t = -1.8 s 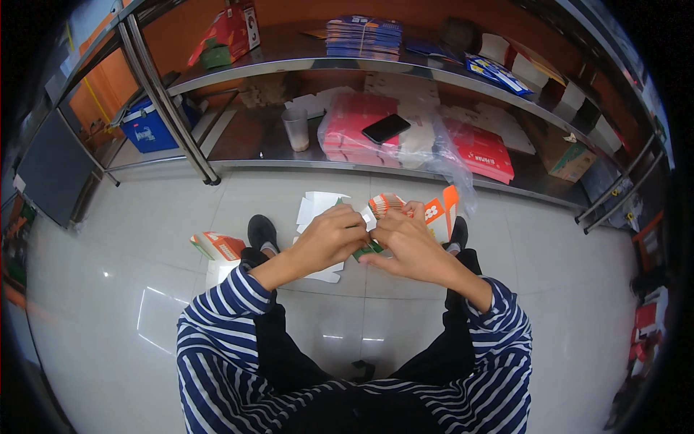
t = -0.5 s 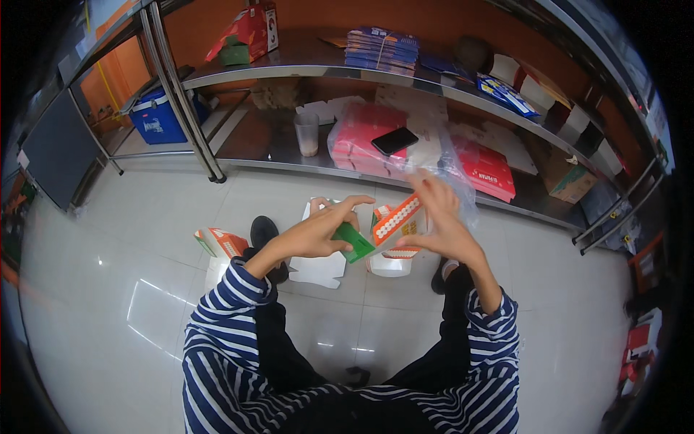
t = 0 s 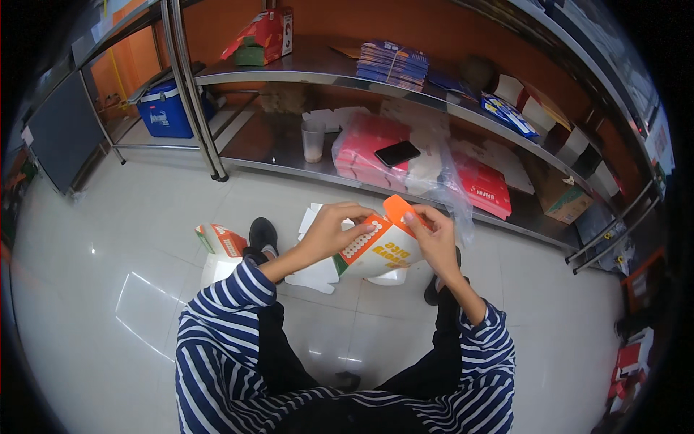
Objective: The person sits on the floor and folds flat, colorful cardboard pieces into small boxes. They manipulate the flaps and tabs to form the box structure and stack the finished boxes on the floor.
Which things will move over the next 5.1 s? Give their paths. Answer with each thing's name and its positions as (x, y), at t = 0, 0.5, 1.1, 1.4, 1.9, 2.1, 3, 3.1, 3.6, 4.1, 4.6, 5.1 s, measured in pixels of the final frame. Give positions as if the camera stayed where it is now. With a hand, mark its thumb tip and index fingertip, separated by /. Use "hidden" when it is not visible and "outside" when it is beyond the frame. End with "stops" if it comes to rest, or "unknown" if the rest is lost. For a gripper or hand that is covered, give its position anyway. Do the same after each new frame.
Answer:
orange, green and white cardboard food box: (380, 245) (362, 221) (376, 199) (378, 195) (364, 200) (377, 208) (386, 260) (380, 261) (429, 293) (412, 292) (401, 265) (394, 264)
left hand: (372, 233)/(377, 216) (372, 242)/(382, 234) (375, 247)/(379, 239) (375, 248)/(381, 239) (372, 252)/(382, 232) (354, 215)/(361, 207) (370, 221)/(370, 205) (375, 223)/(373, 212) (388, 265)/(397, 213) (411, 259)/(417, 223) (413, 239)/(407, 233) (406, 236)/(406, 231)
right hand: (407, 217)/(404, 210) (401, 232)/(395, 220) (403, 243)/(391, 234) (398, 248)/(389, 239) (388, 258)/(388, 239) (405, 236)/(433, 177) (414, 210)/(406, 211) (413, 215)/(406, 217) (448, 263)/(450, 260) (449, 273)/(434, 266) (445, 261)/(430, 249) (431, 262)/(419, 246)

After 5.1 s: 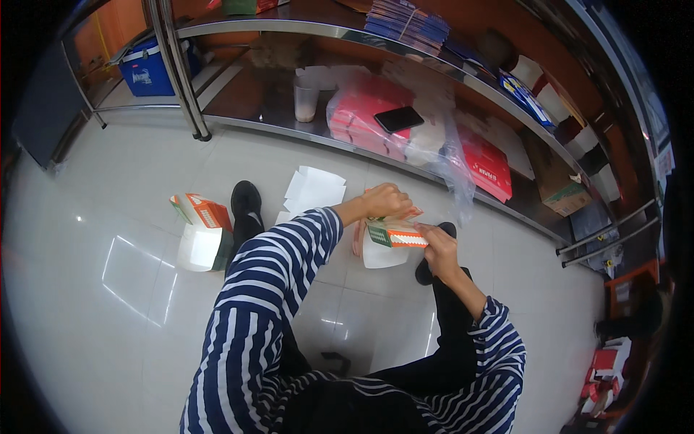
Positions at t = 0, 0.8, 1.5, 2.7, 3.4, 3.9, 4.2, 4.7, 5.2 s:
orange, green and white cardboard food box: (388, 241) (384, 236) (378, 240) (375, 256) stops
orange, green and white cardboard food box: (312, 195) (312, 195) (309, 210) (349, 210) (463, 234) (461, 228) (434, 211) (390, 225) (384, 233)
left hand: (403, 210)/(404, 205) (410, 216)/(405, 208) (311, 266)/(315, 250) (323, 147)/(331, 122) (366, 237)/(394, 204) (373, 228)/(390, 216) (372, 249)/(388, 229) (359, 246)/(374, 218) (353, 264)/(372, 244)
right hand: (429, 243)/(419, 226) (366, 256)/(367, 238) (367, 258)/(362, 238) (369, 187)/(372, 171) (410, 248)/(411, 246) (410, 249)/(411, 247) (400, 250)/(402, 244) (389, 251)/(393, 243) (382, 262)/(379, 255)

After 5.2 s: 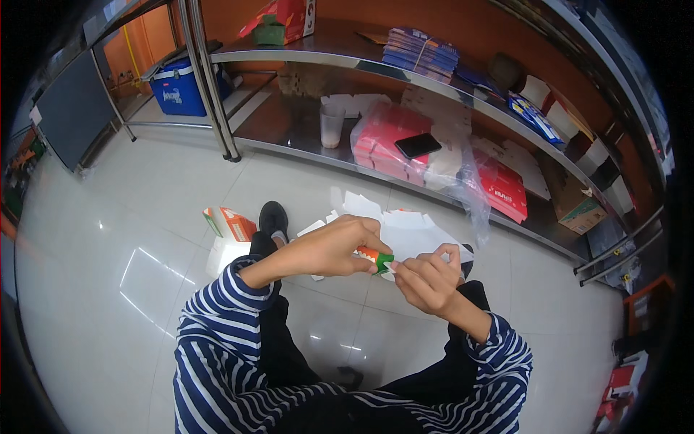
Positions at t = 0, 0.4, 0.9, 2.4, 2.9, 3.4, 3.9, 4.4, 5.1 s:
orange, green and white cardboard food box: (399, 233) (396, 234) (393, 231) (385, 250) (383, 236) (377, 224) (376, 223) (380, 227) (386, 229)
left hand: (374, 273)/(391, 255) (370, 274)/(386, 260) (364, 282)/(381, 272) (376, 229)/(377, 222) (380, 246)/(389, 239) (379, 256)/(390, 247) (378, 254)/(387, 248) (376, 249)/(389, 239) (377, 245)/(405, 229)
right hand: (400, 272)/(397, 264) (396, 276)/(392, 268) (381, 277)/(391, 244) (416, 246)/(417, 233) (399, 255)/(399, 252) (396, 255)/(397, 251) (395, 261)/(394, 253) (399, 254)/(399, 249) (385, 253)/(390, 233)

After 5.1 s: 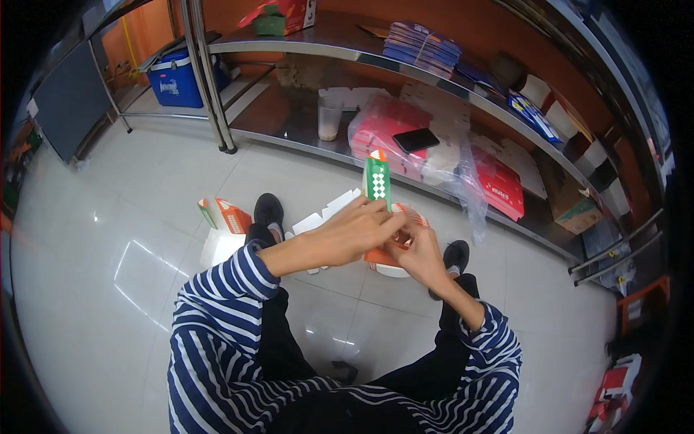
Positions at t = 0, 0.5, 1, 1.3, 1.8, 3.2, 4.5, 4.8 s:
orange, green and white cardboard food box: (383, 222) (400, 229) (388, 241) (384, 221) (392, 191) (393, 193) (394, 226) (392, 214)
left hand: (373, 238)/(402, 222) (364, 214)/(384, 181) (393, 215)/(394, 204) (391, 216)/(396, 205) (388, 226)/(399, 218) (396, 233)/(402, 221) (394, 215)/(393, 198) (395, 214)/(394, 201)
right hand: (381, 246)/(386, 226) (432, 230)/(430, 218) (427, 208)/(422, 209) (419, 208)/(414, 204) (410, 223)/(406, 212) (407, 245)/(409, 226) (416, 226)/(427, 203) (420, 227)/(425, 216)

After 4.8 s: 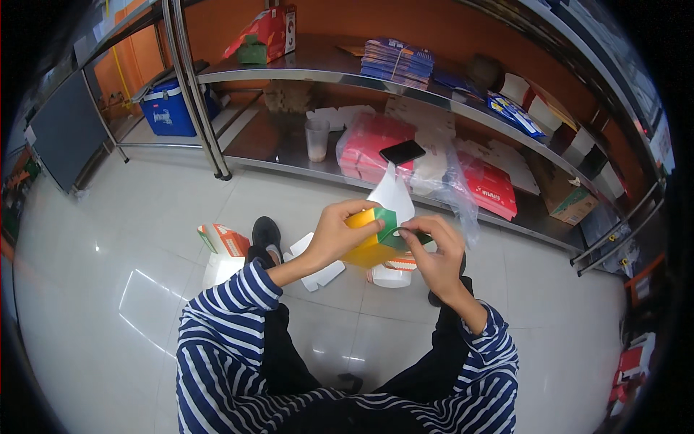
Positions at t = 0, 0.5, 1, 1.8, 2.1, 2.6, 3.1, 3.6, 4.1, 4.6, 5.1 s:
orange, green and white cardboard food box: (380, 226) (389, 209) (388, 206) (403, 258) (389, 252) (385, 246) (386, 246) (379, 260) (373, 256) (394, 240) (388, 237)
left hand: (383, 226)/(381, 214) (386, 248)/(388, 228) (387, 263)/(386, 240) (367, 244)/(376, 233) (369, 258)/(375, 251) (371, 269)/(380, 262) (371, 266)/(378, 260) (381, 265)/(390, 233) (367, 259)/(386, 226) (365, 262)/(382, 224) (380, 233)/(390, 219)
right hand: (407, 235)/(410, 224) (404, 247)/(408, 242) (400, 249)/(402, 235) (416, 249)/(413, 241) (401, 256)/(401, 249) (390, 257)/(392, 259) (394, 257)/(392, 259) (386, 276)/(387, 266) (389, 274)/(385, 243) (433, 215)/(429, 205) (424, 220)/(418, 216)

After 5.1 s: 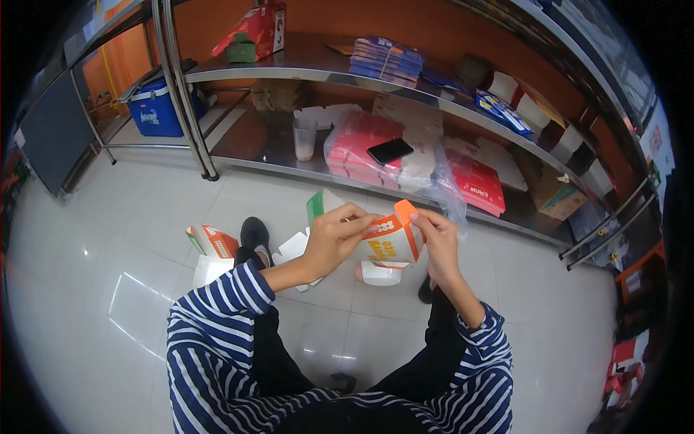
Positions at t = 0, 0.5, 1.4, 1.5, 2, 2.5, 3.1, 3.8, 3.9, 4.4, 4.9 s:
orange, green and white cardboard food box: (377, 235) (356, 216) (365, 196) (362, 195) (348, 220) (377, 269) (383, 346) (394, 265) (391, 264) stops
left hand: (369, 231)/(378, 217) (375, 250)/(376, 244) (376, 257)/(376, 250) (378, 255)/(379, 244) (383, 241)/(387, 219) (373, 231)/(374, 218) (381, 291)/(401, 241) (400, 237)/(404, 230) (401, 237)/(404, 230) (408, 239)/(404, 232) (412, 239)/(406, 230)
right hand: (413, 217)/(406, 213) (398, 243)/(391, 238) (392, 260)/(388, 249) (391, 264)/(389, 253) (397, 217)/(390, 210) (413, 228)/(405, 224) (409, 324)/(396, 318) (427, 266)/(420, 252) (423, 265)/(417, 252) (414, 263)/(410, 258) (383, 273)/(381, 265)

